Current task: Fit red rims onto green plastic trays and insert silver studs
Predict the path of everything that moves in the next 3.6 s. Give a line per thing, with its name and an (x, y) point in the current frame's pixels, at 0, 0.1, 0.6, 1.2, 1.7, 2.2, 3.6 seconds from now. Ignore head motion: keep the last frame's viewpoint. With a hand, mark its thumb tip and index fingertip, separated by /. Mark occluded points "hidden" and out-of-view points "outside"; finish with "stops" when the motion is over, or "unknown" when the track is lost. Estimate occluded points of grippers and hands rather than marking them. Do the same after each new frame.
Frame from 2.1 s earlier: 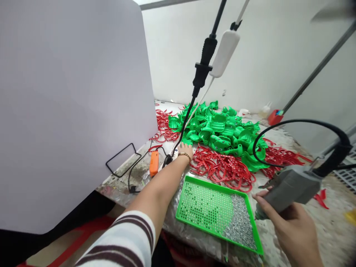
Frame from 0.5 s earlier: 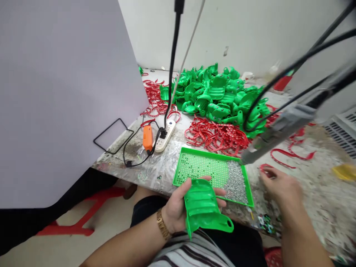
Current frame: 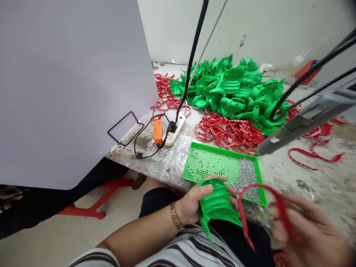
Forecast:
green curved plastic shell: (217, 204) (217, 204) (213, 214) (213, 223) (213, 225) stops
left hand: (211, 187)/(227, 180) (217, 198)/(226, 181) (202, 186)/(222, 196) (202, 189)/(229, 199) (200, 191)/(230, 202) (198, 195)/(229, 203) (202, 222)/(227, 197)
right hand: (286, 212)/(277, 197) (246, 207)/(246, 192) (228, 204)/(222, 188) (224, 205)/(223, 205) (224, 207)/(224, 211) (223, 209)/(223, 209) (219, 206)/(222, 210)

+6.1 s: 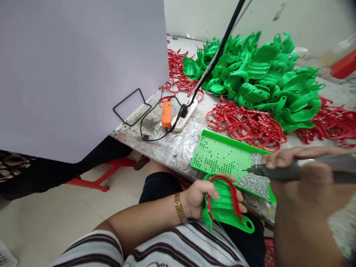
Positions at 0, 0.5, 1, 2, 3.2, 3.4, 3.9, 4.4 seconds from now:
gray electric screwdriver: (314, 170) hidden hidden (296, 172) (281, 163) (288, 191) hidden (267, 216)
green curved plastic shell: (224, 203) (228, 212) (228, 211) (223, 221) (212, 205) (208, 200) (208, 198) (209, 198)
red U-shaped rim: (224, 182) (229, 188) (228, 187) (225, 196) (213, 185) (208, 180) (208, 177) (208, 176)
left hand: (215, 197)/(237, 181) (218, 207)/(249, 194) (218, 208)/(249, 196) (217, 220)/(239, 199) (206, 203)/(225, 185) (203, 196)/(219, 179) (203, 194)/(217, 176) (206, 195)/(216, 175)
right hand: (298, 159)/(292, 158) (342, 212)/(322, 195) (327, 213)/(305, 187) (282, 175)/(283, 165) (246, 158)/(252, 157) (301, 187)/(295, 172) (323, 249)/(286, 208) (273, 208)/(270, 200)

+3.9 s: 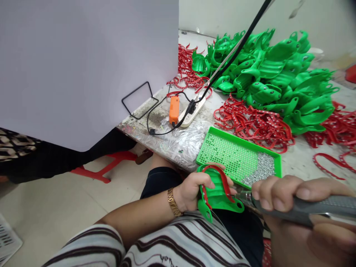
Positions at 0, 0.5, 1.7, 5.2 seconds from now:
gray electric screwdriver: (311, 209) (306, 203) (294, 153) outside
green curved plastic shell: (217, 192) (217, 192) (210, 182) hidden
red U-shaped rim: (217, 171) (217, 171) (208, 165) hidden
left hand: (212, 188)/(226, 171) (215, 189)/(225, 170) (208, 180)/(216, 163) unknown
right hand: (352, 241)/(307, 202) (293, 201)/(288, 195) (244, 150)/(249, 153) outside/(331, 151)

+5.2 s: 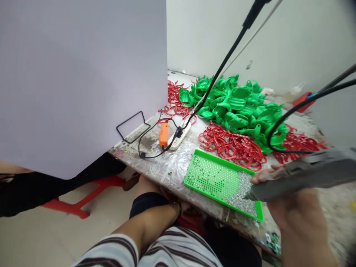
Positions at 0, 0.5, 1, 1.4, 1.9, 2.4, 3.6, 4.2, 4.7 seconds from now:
gray electric screwdriver: (309, 177) (278, 122) stops
green curved plastic shell: hidden hidden (238, 205) (222, 207) (236, 232) (236, 230) (211, 221) (216, 228) (216, 226)
red U-shaped rim: (289, 177) (289, 177) (289, 177) (294, 175) hidden hidden (210, 204) (214, 204) (215, 203)

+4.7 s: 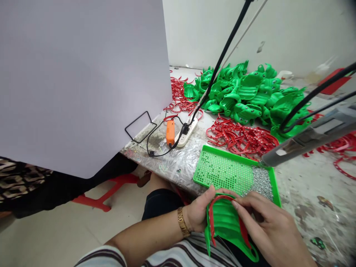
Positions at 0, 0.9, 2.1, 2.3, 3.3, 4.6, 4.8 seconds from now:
gray electric screwdriver: (311, 137) (311, 137) (286, 163) (286, 165) (287, 197) (307, 170) (282, 159)
green curved plastic shell: (228, 223) (223, 217) (219, 208) (218, 208) (231, 218) (221, 213) (219, 208)
red U-shaped rim: (226, 200) (222, 194) (214, 185) (213, 185) (226, 193) (218, 190) (216, 186)
left hand: (211, 185)/(239, 201) (215, 216)/(237, 194) (211, 208)/(228, 189) (211, 207)/(227, 188) (225, 219)/(239, 188) (218, 212)/(231, 192) (215, 209)/(231, 191)
right hand: (237, 206)/(235, 209) (275, 147)/(311, 131) (249, 163)/(253, 169) unknown

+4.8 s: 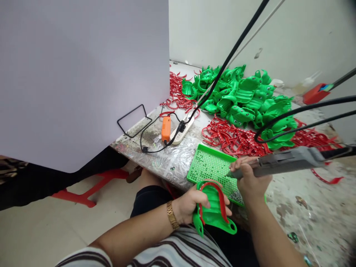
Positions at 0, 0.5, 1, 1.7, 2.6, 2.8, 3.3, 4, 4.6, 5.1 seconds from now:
gray electric screwdriver: (278, 163) (269, 161) (269, 160) (292, 170) (289, 212) (289, 213) (287, 211) (289, 211) (285, 173) (282, 173)
green curved plastic shell: (212, 208) (210, 203) (207, 200) (209, 202) (212, 203) (213, 203) (213, 204) (214, 206) (204, 200) (205, 200)
red U-shaped rim: (214, 187) (210, 183) (207, 181) (208, 181) (212, 182) (213, 182) (213, 183) (213, 184) (204, 180) (205, 180)
left hand: (209, 209)/(225, 191) (205, 202)/(223, 187) (202, 200)/(221, 184) (203, 201)/(220, 179) (207, 204)/(218, 172) (208, 204)/(219, 173) (211, 206)/(220, 174) (209, 203)/(221, 182) (203, 198)/(212, 175) (203, 196)/(213, 173)
right hand: (240, 161)/(243, 166) (234, 159)/(237, 166) (235, 158)/(237, 164) (257, 164)/(257, 169) (296, 224)/(272, 206) (294, 222)/(272, 206) (280, 213)/(266, 201) (293, 229)/(266, 208) (244, 172)/(246, 172) (243, 172)/(245, 173)

